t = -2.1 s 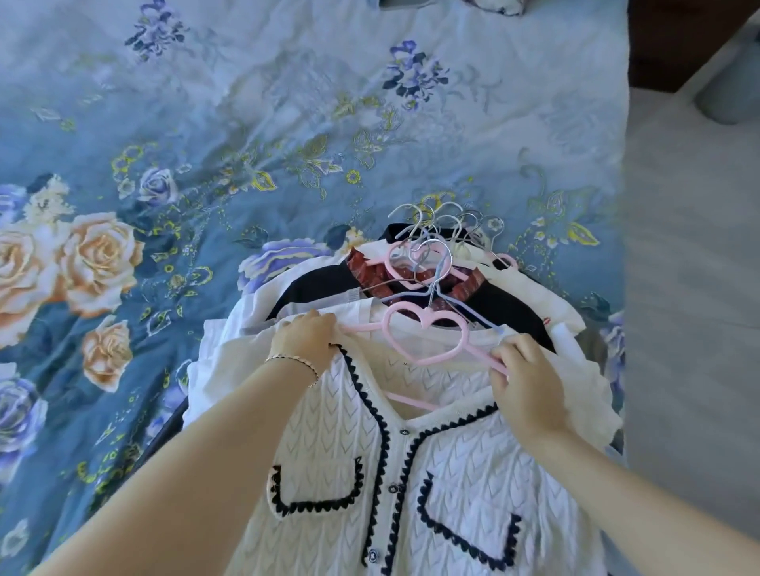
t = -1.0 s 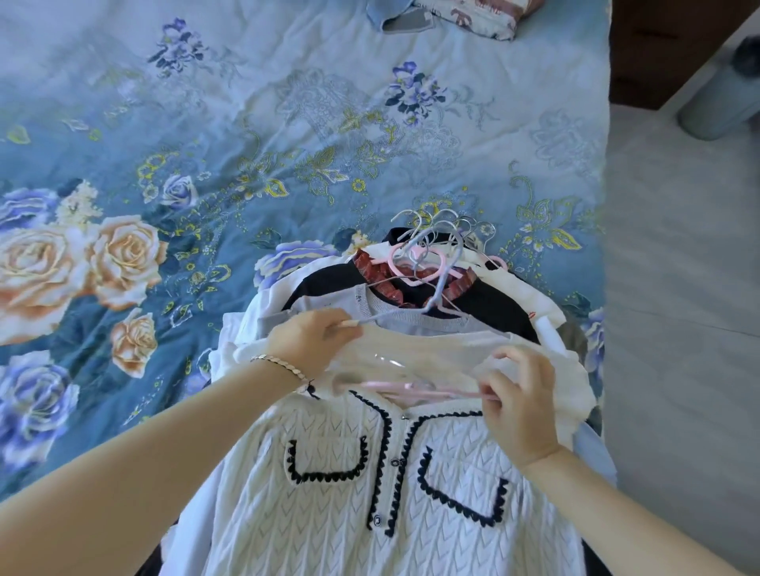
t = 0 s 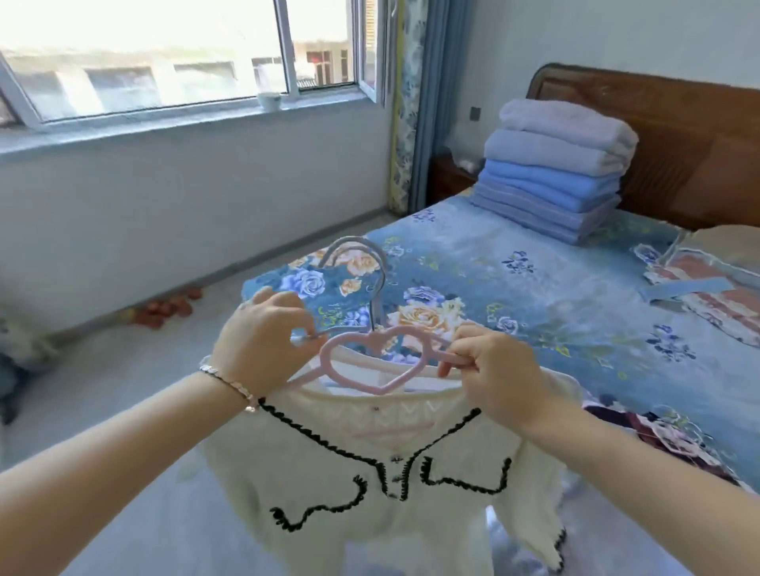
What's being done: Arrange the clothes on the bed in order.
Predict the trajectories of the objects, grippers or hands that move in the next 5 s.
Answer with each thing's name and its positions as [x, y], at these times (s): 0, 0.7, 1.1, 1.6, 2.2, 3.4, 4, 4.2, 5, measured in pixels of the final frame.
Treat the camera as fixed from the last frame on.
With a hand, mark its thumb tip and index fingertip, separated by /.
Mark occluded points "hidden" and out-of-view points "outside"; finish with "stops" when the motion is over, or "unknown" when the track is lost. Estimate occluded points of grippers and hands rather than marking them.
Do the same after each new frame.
white knit cardigan with black trim on pink hanger: [392, 487] [327, 371] [344, 338] [335, 335] [340, 348] [336, 374] [346, 394] [348, 357] [348, 357]
white T-shirt with black lettering on hanger: [344, 374] [162, 327] [207, 282] [293, 276] [295, 292] stops
left hand: [328, 336]/[307, 349] [196, 210]/[189, 219] [234, 190]/[227, 195] [320, 208]/[318, 212] [350, 233]/[346, 246] [337, 231]/[320, 232] [382, 274]/[379, 273] [387, 291]/[388, 293] [552, 389]/[551, 396]
right hand: [460, 357]/[435, 378] [355, 254]/[345, 252] [358, 226]/[348, 220] [349, 233]/[343, 224] [362, 250]/[355, 246] [360, 258]/[368, 259] [412, 299]/[418, 297] [419, 326]/[420, 329] [631, 436]/[630, 439]

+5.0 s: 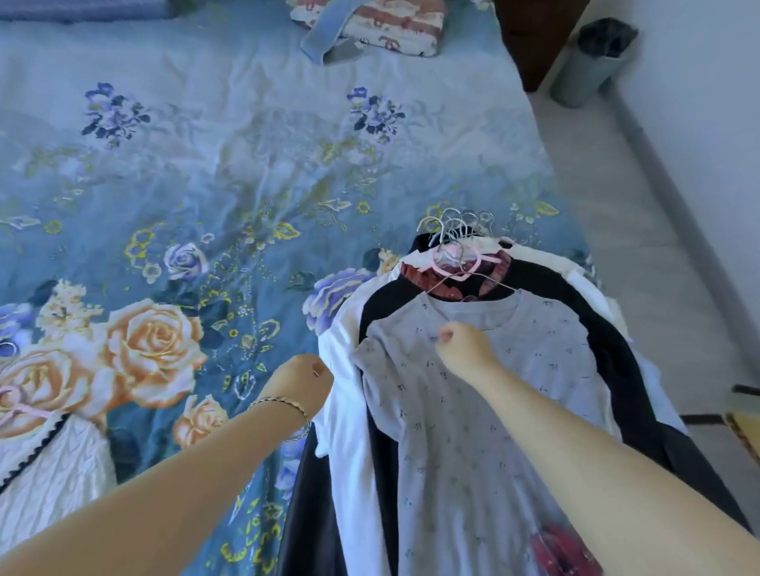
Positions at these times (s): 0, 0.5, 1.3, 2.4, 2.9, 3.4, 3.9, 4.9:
grey patterned top on wire hanger: [487, 428] [487, 404] hidden outside [260, 536] [298, 505] stops
black top with red collar on pink hanger: [600, 350] [600, 350] [600, 350] [600, 350] [600, 350] [600, 350] [521, 413] outside
left hand: [316, 374]/[323, 385] [314, 357]/[316, 367] unknown
right hand: [441, 339]/[438, 332] [429, 292]/[432, 290] unknown

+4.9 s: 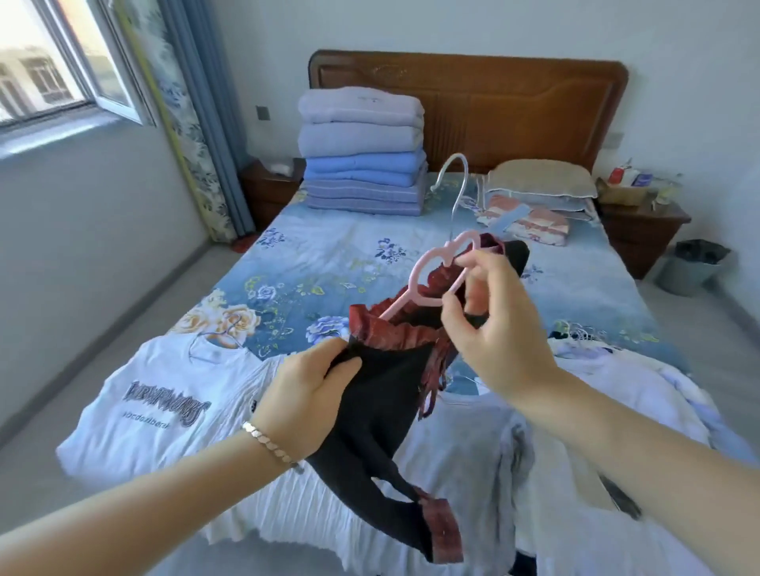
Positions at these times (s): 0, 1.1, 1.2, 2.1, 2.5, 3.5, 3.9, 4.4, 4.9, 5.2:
white knit cardigan with black trim on pink hanger: [297, 499] [297, 499] [297, 499] [272, 449] [269, 421] [206, 403] [197, 393] [238, 393] [214, 419] [194, 440]
black top with red collar on pink hanger: [386, 410] [383, 454] [382, 455] [377, 470] [406, 421] [327, 248] [254, 265] [255, 292] [258, 328] [257, 327]
left hand: [363, 353]/[349, 379] [296, 359]/[302, 362] [294, 357]/[297, 360] [293, 353]/[283, 356] [266, 317]/[257, 327] [76, 250]/[62, 273] [87, 224]/[77, 219] [118, 254]/[92, 280] [76, 289]/[15, 321] [33, 274]/outside
right hand: [448, 290]/[453, 263] [387, 337]/[390, 347] [385, 341]/[388, 351] [371, 379]/[378, 382] [413, 317]/[422, 329] [287, 112]/[301, 145] [146, 189]/[195, 229] [179, 276]/[171, 257] [222, 317]/[231, 319] [160, 308]/[198, 313]

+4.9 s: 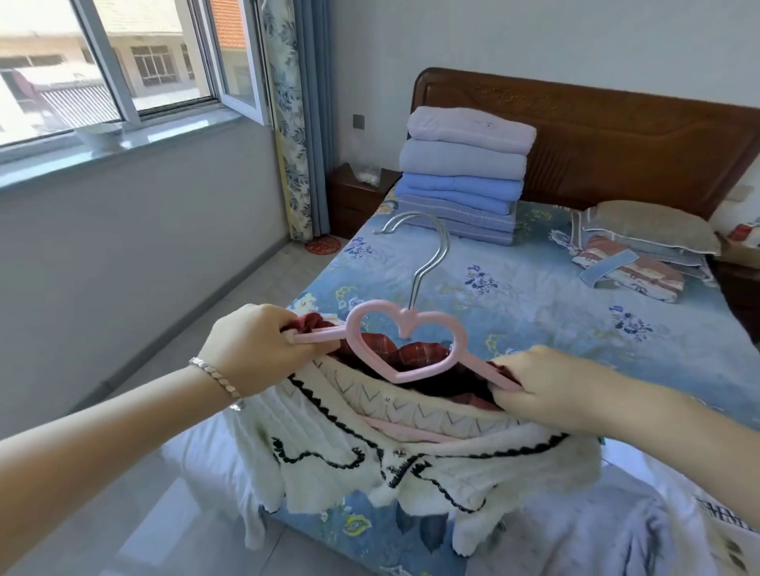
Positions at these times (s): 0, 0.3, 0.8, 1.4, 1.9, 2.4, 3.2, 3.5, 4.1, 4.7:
white knit cardigan with black trim on pink hanger: [398, 469] [390, 494] [380, 469] [403, 442] stops
black top with red collar on pink hanger: [416, 366] [420, 367] [413, 390] stops
white SUMMER T-shirt on white hanger: [707, 505] [707, 505] [707, 505] [707, 505] [707, 505] [707, 505] outside outside [751, 465] outside
left hand: [351, 335]/[281, 354] [316, 314]/[257, 327] [372, 345]/[351, 349] [413, 396]/[408, 398] [591, 417]/[596, 423] [621, 431]/[631, 435] [732, 420]/[714, 421] outside outside [321, 502]/[280, 544]
right hand: [484, 387]/[511, 397] [473, 385]/[501, 394] [451, 377]/[452, 373] [474, 426]/[474, 433] [667, 457]/[663, 463] [654, 416]/[661, 418] outside outside outside [478, 389]/[479, 389]

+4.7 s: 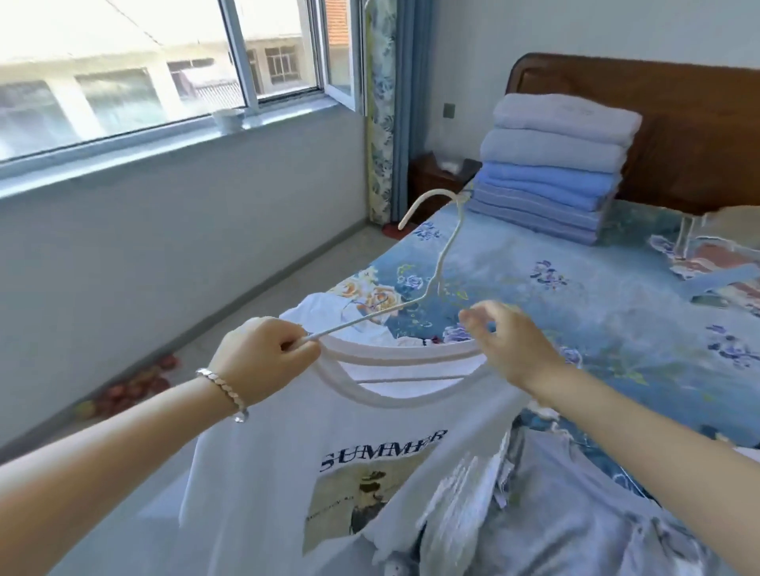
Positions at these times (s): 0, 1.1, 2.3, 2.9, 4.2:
white T-shirt with black lettering on hanger: [327, 315] [327, 315] [314, 305] [264, 268] [229, 205]
white SUMMER T-shirt on white hanger: [356, 469] [356, 280] [365, 287] [362, 282] [209, 121]
left hand: [308, 344]/[275, 356] [328, 272]/[335, 272] [345, 279]/[333, 278] [262, 201]/[257, 205] [215, 123]/[203, 110]
right hand: [454, 309]/[465, 320] [403, 287]/[407, 285] [401, 299]/[405, 301] [426, 278]/[428, 278] [271, 126]/[289, 129]

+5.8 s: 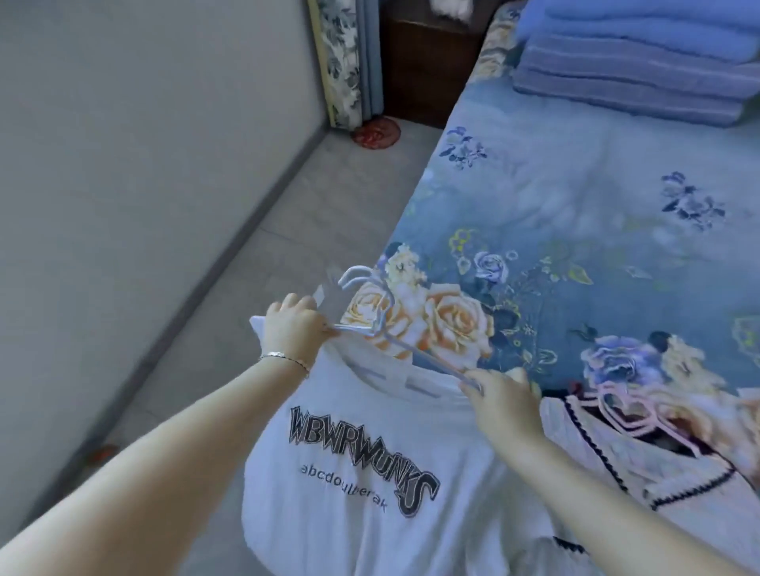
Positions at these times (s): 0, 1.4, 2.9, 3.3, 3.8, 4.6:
white T-shirt with black lettering on hanger: [362, 463] [462, 423] [462, 423] [462, 423] [462, 423] hidden
left hand: [339, 346]/[316, 347] outside outside outside outside outside

